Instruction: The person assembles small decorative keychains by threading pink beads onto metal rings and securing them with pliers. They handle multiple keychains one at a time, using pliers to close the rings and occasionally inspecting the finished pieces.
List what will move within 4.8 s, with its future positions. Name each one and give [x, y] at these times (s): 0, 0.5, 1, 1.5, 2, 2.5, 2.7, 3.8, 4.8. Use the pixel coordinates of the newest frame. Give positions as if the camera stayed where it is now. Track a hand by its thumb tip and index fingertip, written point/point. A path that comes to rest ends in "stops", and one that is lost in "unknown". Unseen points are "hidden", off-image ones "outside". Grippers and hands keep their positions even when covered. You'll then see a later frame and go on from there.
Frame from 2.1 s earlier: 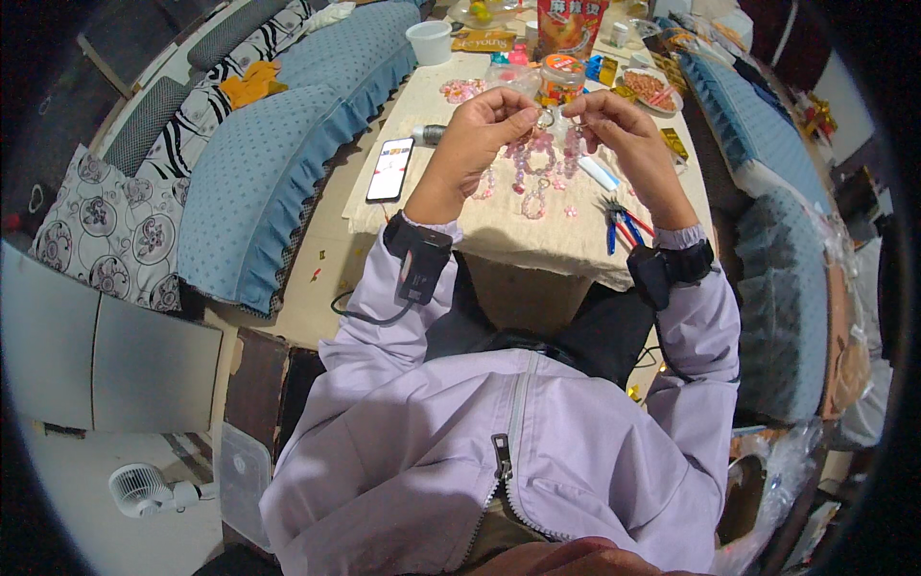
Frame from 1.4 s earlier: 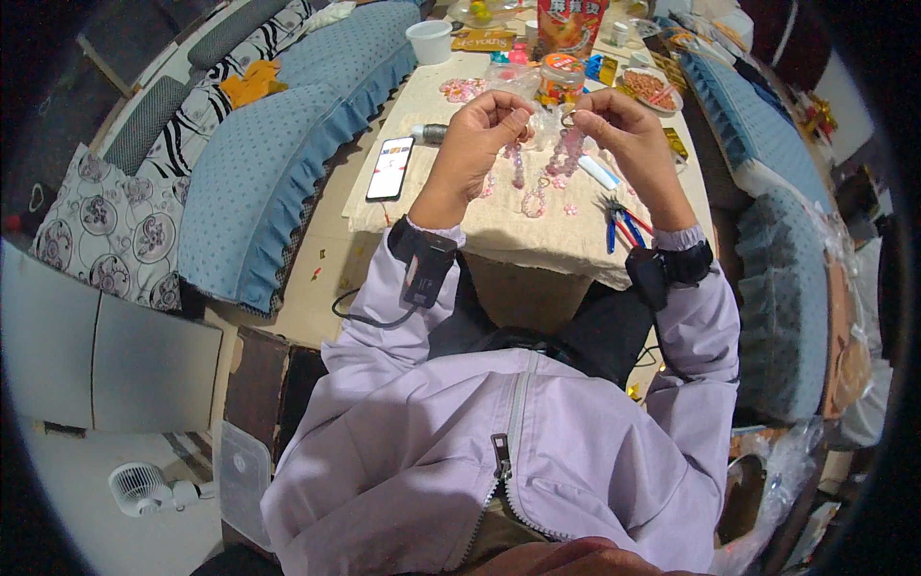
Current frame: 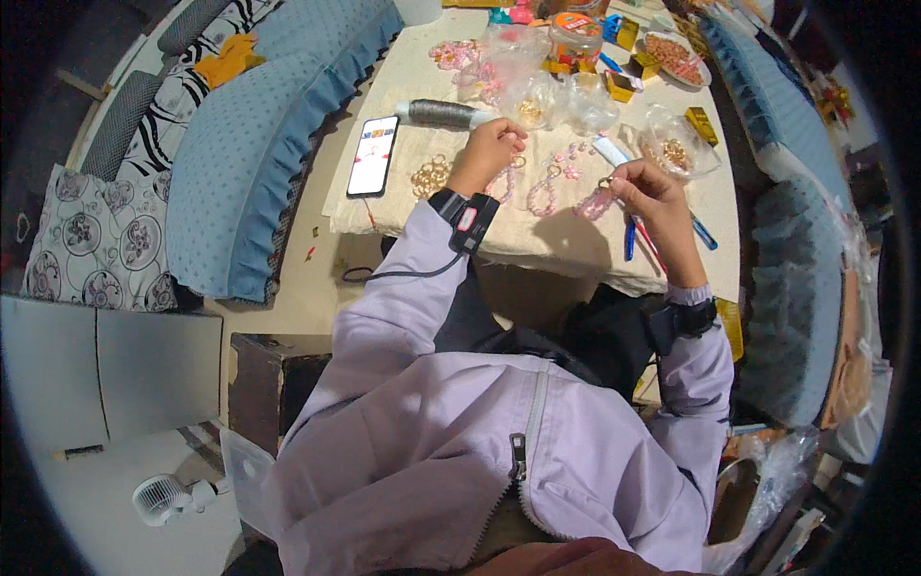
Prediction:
pink beaded keychain: [501, 184] [500, 184] [487, 206] stops
pink beaded keychain: [589, 204] [589, 210] [585, 190] [572, 183] [577, 187] [588, 216] [582, 218] [593, 248] [570, 233]
pink beaded keychain: [602, 203] [605, 211] [607, 199] [629, 197] [624, 200] [627, 204] [624, 206] [635, 194] [632, 183]
left hand: [513, 139]/[522, 141] [497, 148]/[507, 142] [604, 164]/[597, 158] [584, 144]/[580, 143] [584, 140]/[584, 143] [603, 168]/[611, 168] [602, 175]/[612, 172] [605, 210]/[619, 206] [583, 192]/[600, 182]
right hand: [615, 184]/[614, 184] [617, 187]/[616, 187] [618, 164]/[613, 158] [651, 156]/[644, 138] [646, 162]/[645, 141] [651, 161]/[648, 141] [656, 161]/[654, 139] [667, 149]/[670, 125] [671, 138]/[676, 118]

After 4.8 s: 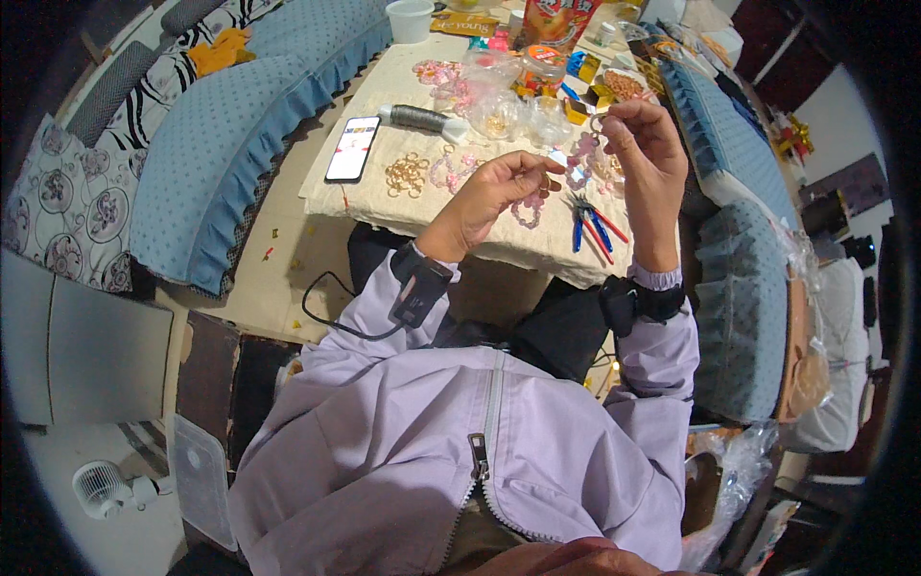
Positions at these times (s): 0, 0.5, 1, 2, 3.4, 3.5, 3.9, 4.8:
pink beaded keychain: [528, 209] [525, 206] [525, 205] [527, 177] [509, 197] [508, 196] [520, 195] [519, 186]
pink beaded keychain: [581, 158] [563, 170] [577, 167] [559, 180] [541, 197] [539, 195] [561, 177] [547, 176]
left hand: [541, 173]/[555, 169] [536, 174]/[548, 170] [538, 175]/[542, 178] [561, 176]/[560, 161] [553, 148]/[552, 162] [552, 151]/[549, 160] [556, 167]/[547, 166] [554, 155]/[547, 153]
right hand: [612, 123]/[616, 110] [596, 137]/[589, 126] [597, 141]/[596, 132] [574, 146]/[574, 139] [553, 171]/[552, 163] [557, 169]/[554, 162] [568, 162]/[558, 158] [571, 160]/[565, 153]

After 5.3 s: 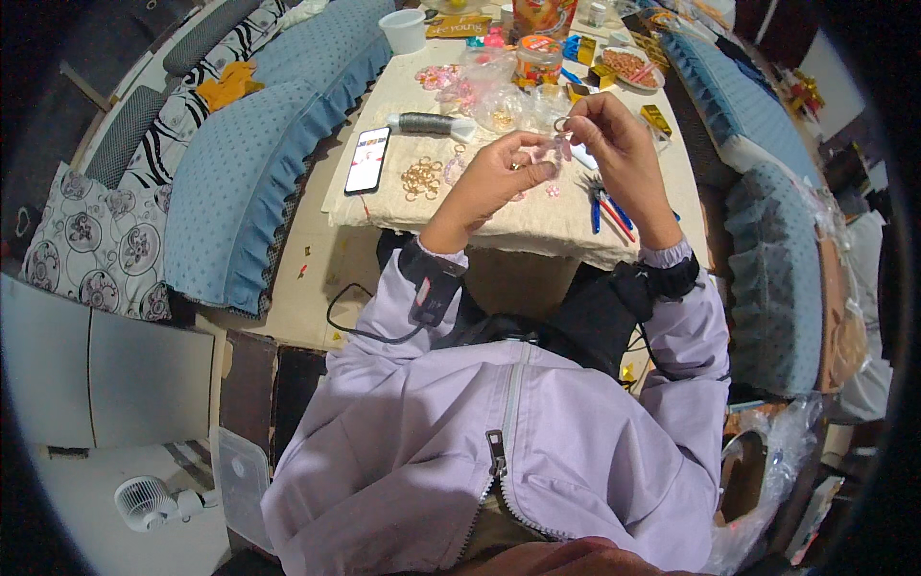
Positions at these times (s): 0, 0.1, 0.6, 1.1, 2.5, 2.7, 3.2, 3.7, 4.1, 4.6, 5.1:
pink beaded keychain: [563, 151] [560, 164] [564, 162] [561, 156] [564, 168] [553, 183] [544, 193] [536, 179] [533, 178] [534, 193] [533, 203]
left hand: [554, 166]/[551, 149] [559, 173]/[558, 162] [563, 187]/[565, 180] [561, 185]/[557, 178] [567, 162]/[561, 152] [560, 152]/[561, 148] [556, 155]/[560, 162] [533, 146]/[541, 158] [536, 148]/[542, 160] [538, 152]/[547, 166] [554, 173]/[560, 182]
right hand: [574, 119]/[575, 121] [576, 117]/[575, 119] [585, 112]/[586, 112] [594, 106]/[590, 108] [572, 126]/[573, 128] [566, 140]/[568, 138] [572, 149]/[564, 129] [553, 140]/[552, 124] [553, 135]/[553, 119] [555, 149]/[557, 134] [548, 149]/[541, 126]

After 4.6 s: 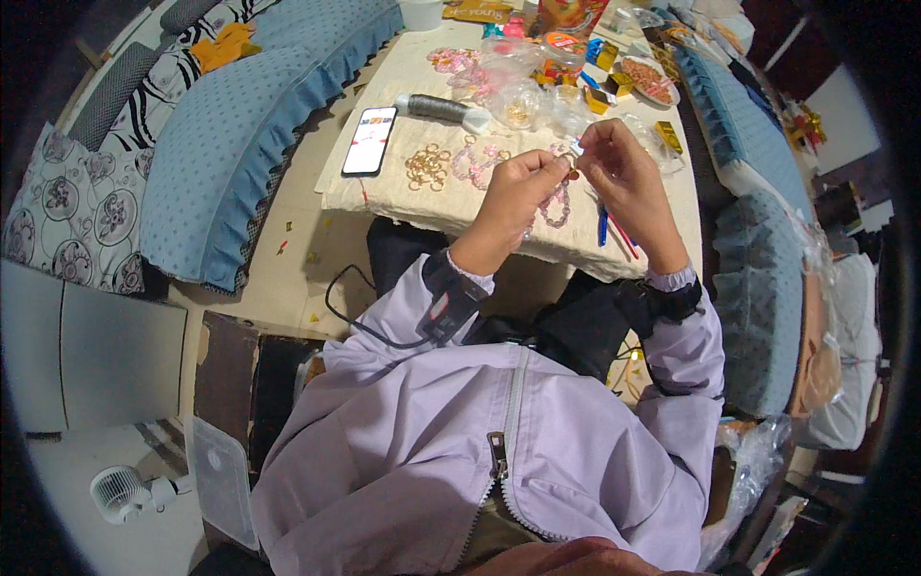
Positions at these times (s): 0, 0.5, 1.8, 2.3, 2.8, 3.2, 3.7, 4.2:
pink beaded keychain: [555, 203] [554, 214] [574, 185] [569, 173] [580, 167] [583, 163] [587, 163] [593, 170]
left hand: [565, 162]/[571, 176] [578, 185]/[581, 194] [596, 163]/[594, 157] [587, 130]/[593, 141] [581, 114]/[572, 130] [599, 110]/[598, 127] [604, 109]/[606, 124] [607, 124]/[603, 128]
right hand: [584, 162]/[589, 146] [580, 162]/[578, 138] [600, 144]/[599, 150] [576, 180]/[576, 167] [590, 180]/[590, 162] [613, 172]/[594, 154] [594, 175]/[589, 153] [607, 153]/[597, 147]

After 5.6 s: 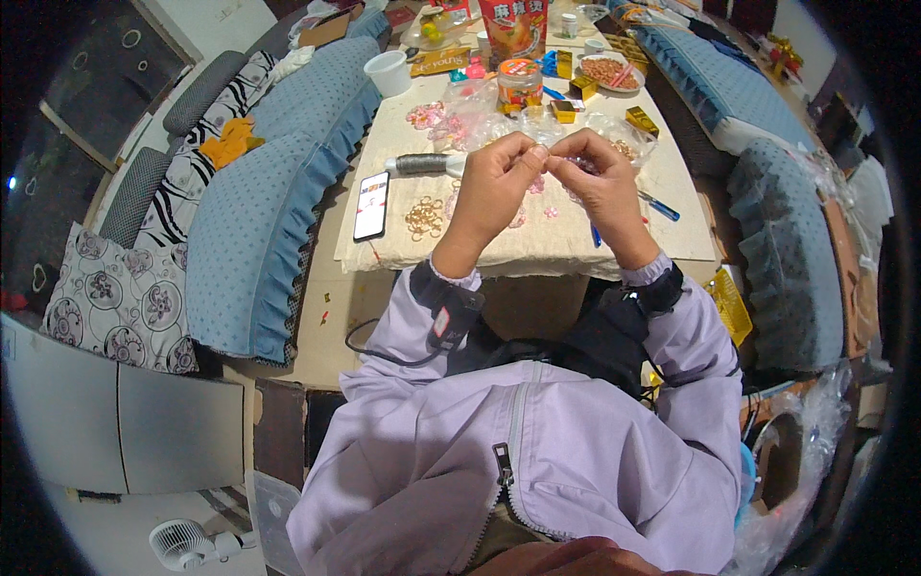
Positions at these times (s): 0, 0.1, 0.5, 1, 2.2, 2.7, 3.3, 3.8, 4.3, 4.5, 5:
pink beaded keychain: hidden hidden hidden hidden hidden hidden hidden [489, 201] [505, 188] stops
pink beaded keychain: [576, 168] [578, 170] [576, 171] [579, 170] [551, 182] [540, 175] [547, 173] stops
left hand: [539, 151]/[542, 165] [536, 150]/[542, 168] [536, 145]/[543, 167] [540, 148]/[545, 166] [535, 142]/[531, 149] [534, 139]/[530, 139] [520, 141]/[531, 156] [495, 163]/[506, 154] [505, 159]/[504, 142] [505, 155]/[507, 140] [507, 150]/[511, 136]
right hand: [552, 160]/[554, 159] [550, 161]/[552, 160] [552, 160]/[552, 161] [554, 163]/[557, 158] [549, 173]/[553, 157] [552, 151]/[554, 134] [556, 145]/[560, 140] [558, 139]/[561, 137] [558, 143]/[560, 141] stops

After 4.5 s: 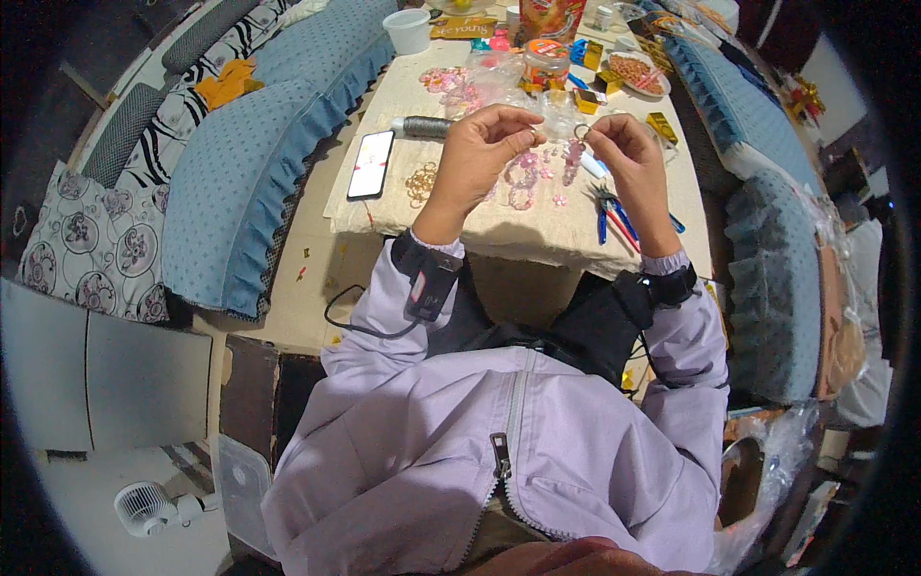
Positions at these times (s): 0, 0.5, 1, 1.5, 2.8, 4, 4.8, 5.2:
pink beaded keychain: [522, 168] [526, 163] [537, 161] [536, 176] [496, 186] hidden [506, 160] [497, 173]
pink beaded keychain: [571, 160] [576, 164] [575, 172] [569, 188] [577, 194] [584, 180] [570, 162] [572, 166]
pink beaded keychain: [521, 196] [521, 196] [521, 196] [521, 196] [521, 196] [521, 196] [538, 141] [532, 157]
left hand: [534, 135]/[538, 120] [537, 131]/[544, 117] [542, 134]/[543, 117] [528, 140]/[533, 133] [514, 146]/[520, 146] [532, 170]/[523, 169] [537, 112]/[543, 115] [532, 123]/[541, 127]
right hand: [592, 135]/[592, 133] [595, 137]/[595, 135] [593, 142]/[594, 141] [584, 160]/[586, 159] [589, 172]/[589, 167] [599, 160]/[597, 154] [581, 132]/[577, 124] [581, 138]/[578, 129]

